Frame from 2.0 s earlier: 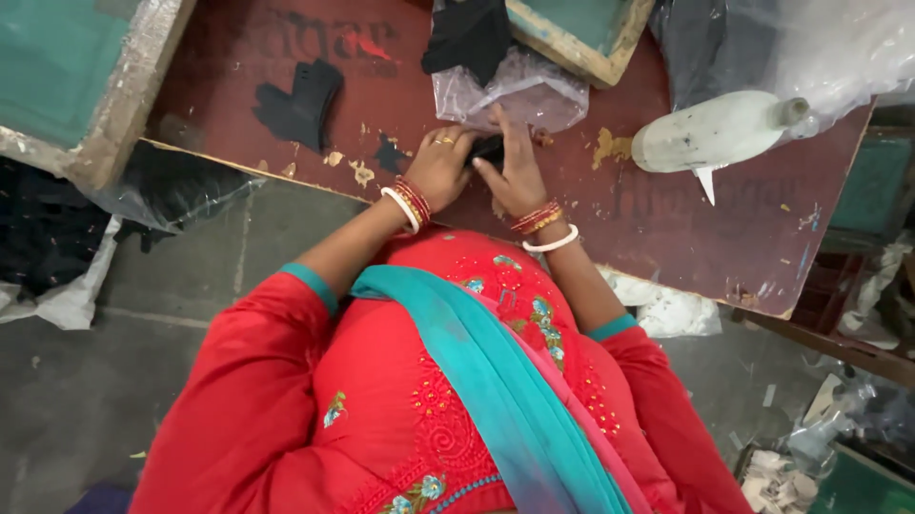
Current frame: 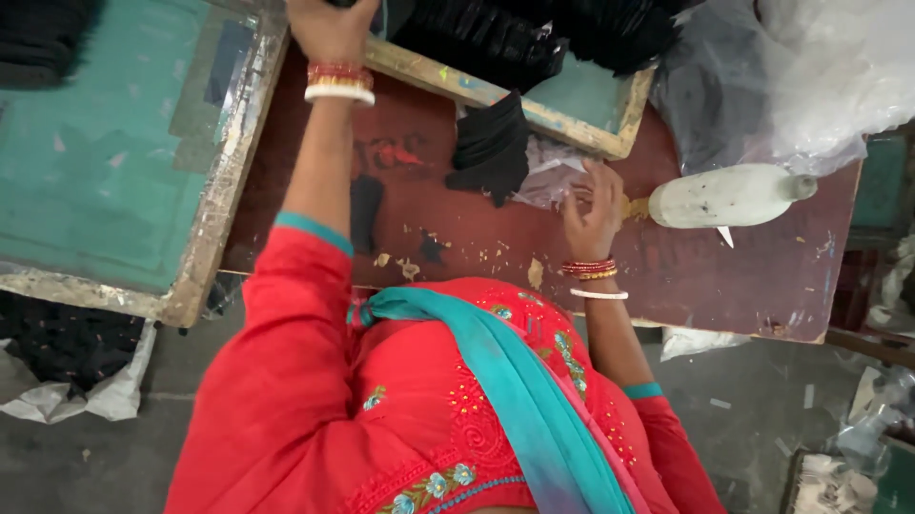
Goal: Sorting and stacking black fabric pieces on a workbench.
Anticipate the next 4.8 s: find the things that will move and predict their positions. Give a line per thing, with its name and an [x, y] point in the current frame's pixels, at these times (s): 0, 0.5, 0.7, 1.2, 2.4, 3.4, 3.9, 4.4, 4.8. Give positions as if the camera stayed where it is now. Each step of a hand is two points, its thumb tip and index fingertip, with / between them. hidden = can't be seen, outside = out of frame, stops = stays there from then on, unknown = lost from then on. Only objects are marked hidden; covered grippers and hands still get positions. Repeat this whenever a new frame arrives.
thick stack of black fabric pieces: [489, 154] [512, 167] [534, 198] [520, 217] [485, 222] [492, 196] [500, 197] [502, 206] [499, 208]
small dark marking stick: hidden hidden hidden hidden hidden hidden [588, 245] [530, 241] [606, 262]
right hand: [567, 190]/[584, 159] [486, 219]/[485, 169] [505, 237]/[507, 193] [510, 250]/[517, 217] [498, 250]/[486, 193] [576, 200]/[571, 177] [574, 243]/[575, 230] [537, 245]/[533, 236] [587, 258]/[586, 251]

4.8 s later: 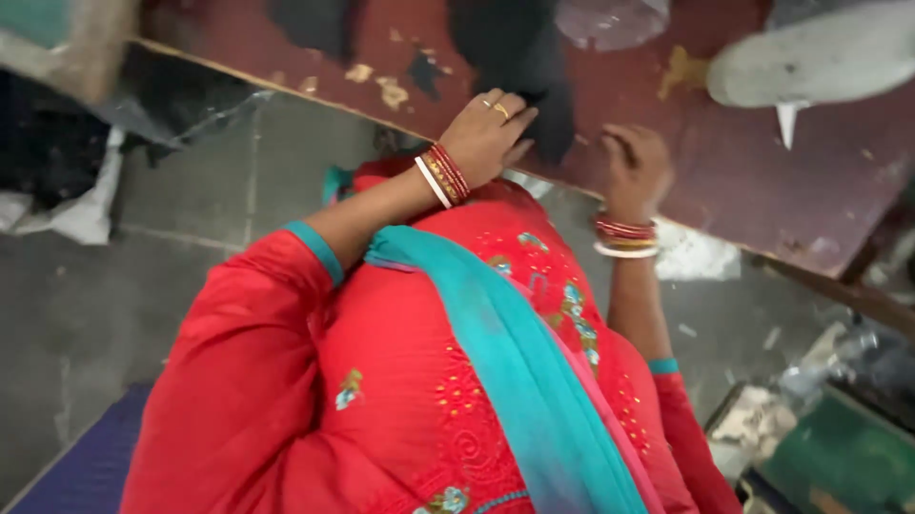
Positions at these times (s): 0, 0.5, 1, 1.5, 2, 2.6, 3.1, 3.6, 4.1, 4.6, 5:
small pile of black fabric pieces: [315, 21] [342, 9] [351, 4] [348, 14] [326, 6] outside outside outside stops
single black fabric cutout: hidden hidden [409, 98] [409, 98] [409, 98] [409, 98] [409, 98] [419, 79] outside outside outside
translucent white plastic bottle: [812, 60] [812, 60] [812, 60] [812, 60] [812, 60] [812, 60] [812, 60] [812, 60] [812, 60] [762, 47] [726, 32]
small dark marking stick: [623, 147] [602, 142] [605, 150] [605, 139] [603, 135] [610, 160] [604, 164] [610, 146] [663, 161] [899, 39] [853, 101]
left hand: [517, 140]/[521, 106] [353, 49]/[327, 17] [400, 58]/[357, 6] [375, 24]/outside [376, 25]/outside outside [262, 44]/[306, 40] [407, 103]/[405, 48] [355, 2]/outside [709, 106]/outside [723, 75]/outside
right hand: [601, 140]/[603, 130] [590, 138]/[593, 119] [592, 146]/[596, 128] [593, 136]/[595, 119] [591, 128]/[596, 111] [605, 157]/[607, 142] [601, 157]/[604, 142] [606, 145]/[608, 129] [660, 154]/[669, 139] [883, 33]/[894, 17] [839, 87]/[856, 66]

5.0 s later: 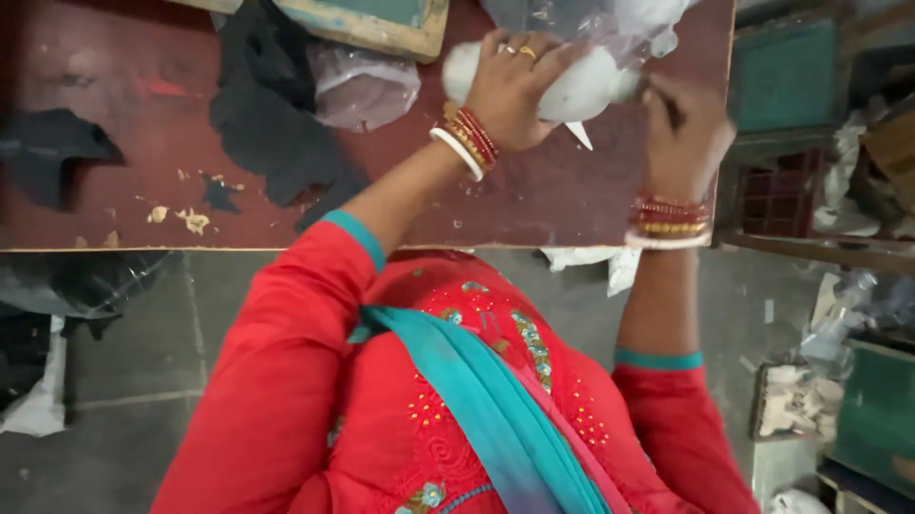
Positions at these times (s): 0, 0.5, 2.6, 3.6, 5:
thick stack of black fabric pieces: [267, 131] [267, 131] [267, 131] [276, 187] [271, 180]
translucent white plastic bottle: [543, 81] [521, 57] [180, 225] stops
small dark marking stick: [663, 103] [584, 134] [405, 223] [362, 228] [345, 213]
thin stack of perforated black fabric pieces: hidden hidden hidden [298, 249] [273, 254]
left hand: [558, 112]/[583, 41] [569, 99]/[583, 74] [176, 204]/[146, 204] [303, 222]/[277, 197] [291, 226]/[267, 197]
right hand: [647, 95]/[651, 77] [605, 129]/[598, 111] [396, 222]/[389, 212] [356, 226]/[348, 216] [338, 214]/[329, 204]

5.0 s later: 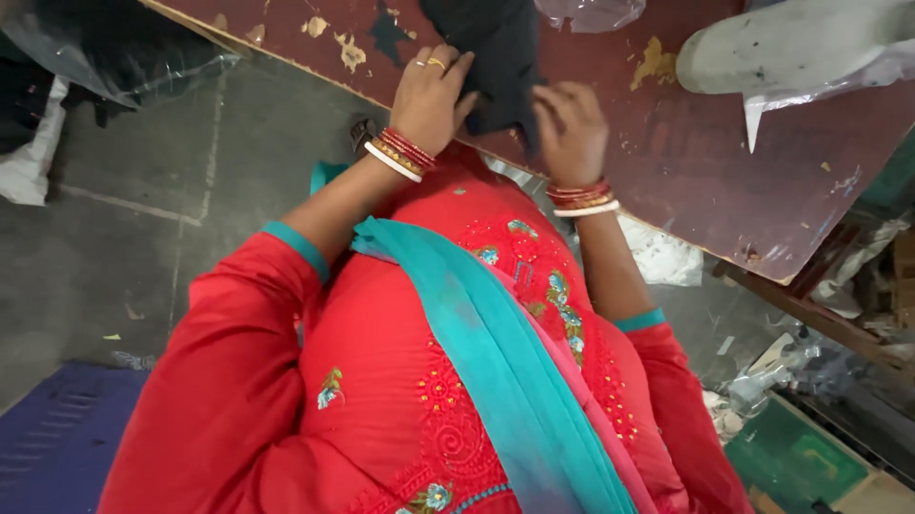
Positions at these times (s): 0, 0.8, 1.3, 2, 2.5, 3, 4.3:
thick stack of black fabric pieces: [486, 36] [480, 30] [484, 25] [472, 27] [462, 20] stops
small dark marking stick: [549, 110] [589, 108] [521, 95] [565, 92] [510, 59] [585, 91] [564, 95]
left hand: [473, 99]/[468, 54] [481, 96]/[470, 54] [474, 87]/[472, 48] [480, 102]/[472, 65] [476, 82]/[473, 46] [480, 100]/[470, 65] [486, 110]/[479, 71]
right hand: [538, 108]/[538, 92] [573, 95]/[578, 80] [518, 91]/[517, 76] [560, 82]/[559, 65] [506, 59]/[503, 43] [573, 75]/[576, 61] [553, 80]/[554, 65]

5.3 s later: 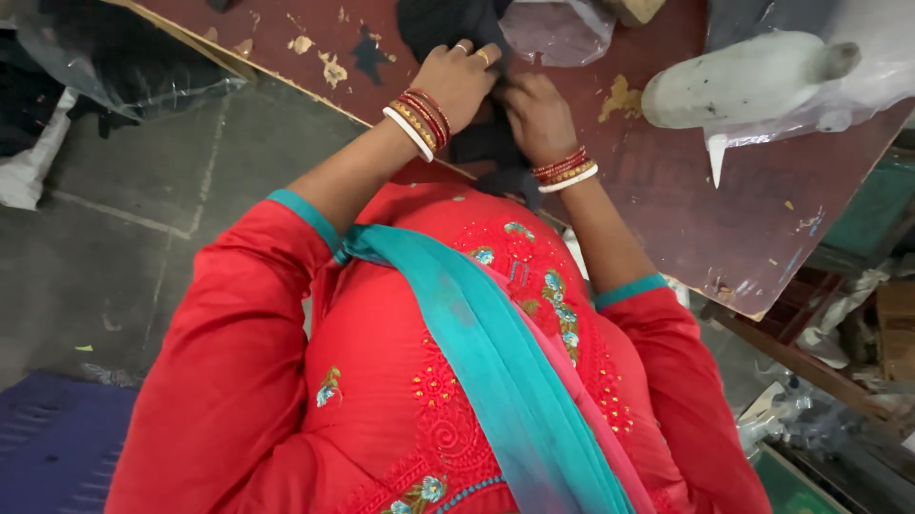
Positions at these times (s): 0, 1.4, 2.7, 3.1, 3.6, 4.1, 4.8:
thick stack of black fabric pieces: [450, 26] [417, 20] stops
small dark marking stick: [505, 104] [604, 157] [597, 142] [598, 142] [610, 158] [611, 166] [618, 174]
thin stack of perforated black fabric pieces: [493, 150] [488, 160] [477, 114] [466, 109] [485, 140] [439, 97] [250, 1]
left hand: [484, 84]/[482, 80] [506, 135]/[501, 99] [488, 165]/[488, 139] [447, 135]/[444, 68] [469, 116]/[468, 105] [415, 125]/[408, 93] [307, 38]/outside
right hand: [510, 105]/[503, 90] [589, 149]/[592, 137] [584, 135]/[586, 124] [584, 134]/[585, 122] [594, 150]/[599, 138] [599, 156]/[602, 144] [607, 165]/[613, 153]

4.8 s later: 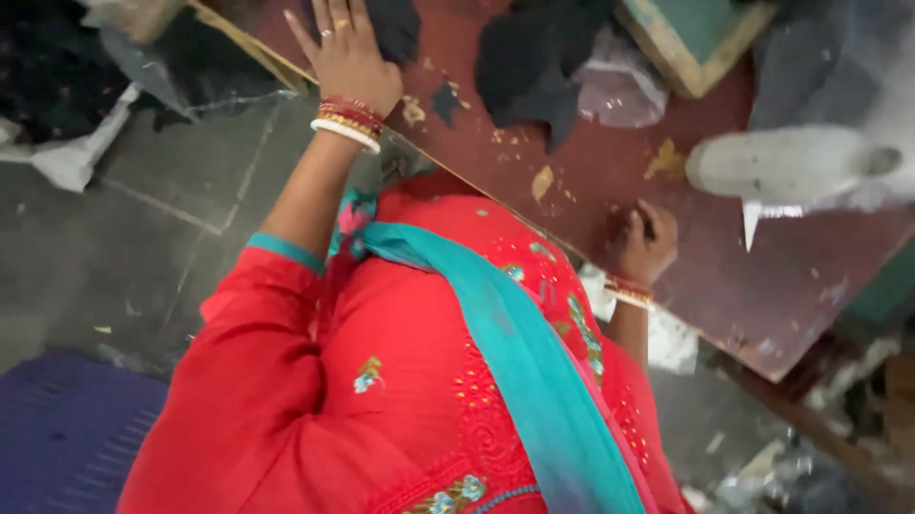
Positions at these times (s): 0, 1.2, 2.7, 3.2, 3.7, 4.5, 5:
thick stack of black fabric pieces: [526, 71] [526, 71] [520, 81] [502, 62] [502, 62] [515, 74] [514, 76]
small dark marking stick: [645, 223] [572, 183] [590, 165] [618, 187] [617, 189] [572, 168] [534, 154]
single black fabric cutout: hidden [558, 164] [544, 179] [539, 177] [362, 10] hidden hidden
left hand: [385, 60]/outside [536, 160]/[538, 156] [524, 142]/[528, 120] [516, 176]/[523, 150] [369, 30]/[332, 2] [517, 149]/[523, 118] [517, 152]/[517, 130]
right hand: [636, 213]/[643, 203] [567, 180]/[566, 168] [582, 158]/[582, 144] [608, 176]/[613, 164] [609, 181]/[613, 168] [566, 164]/[568, 149] [538, 158]/[536, 142]

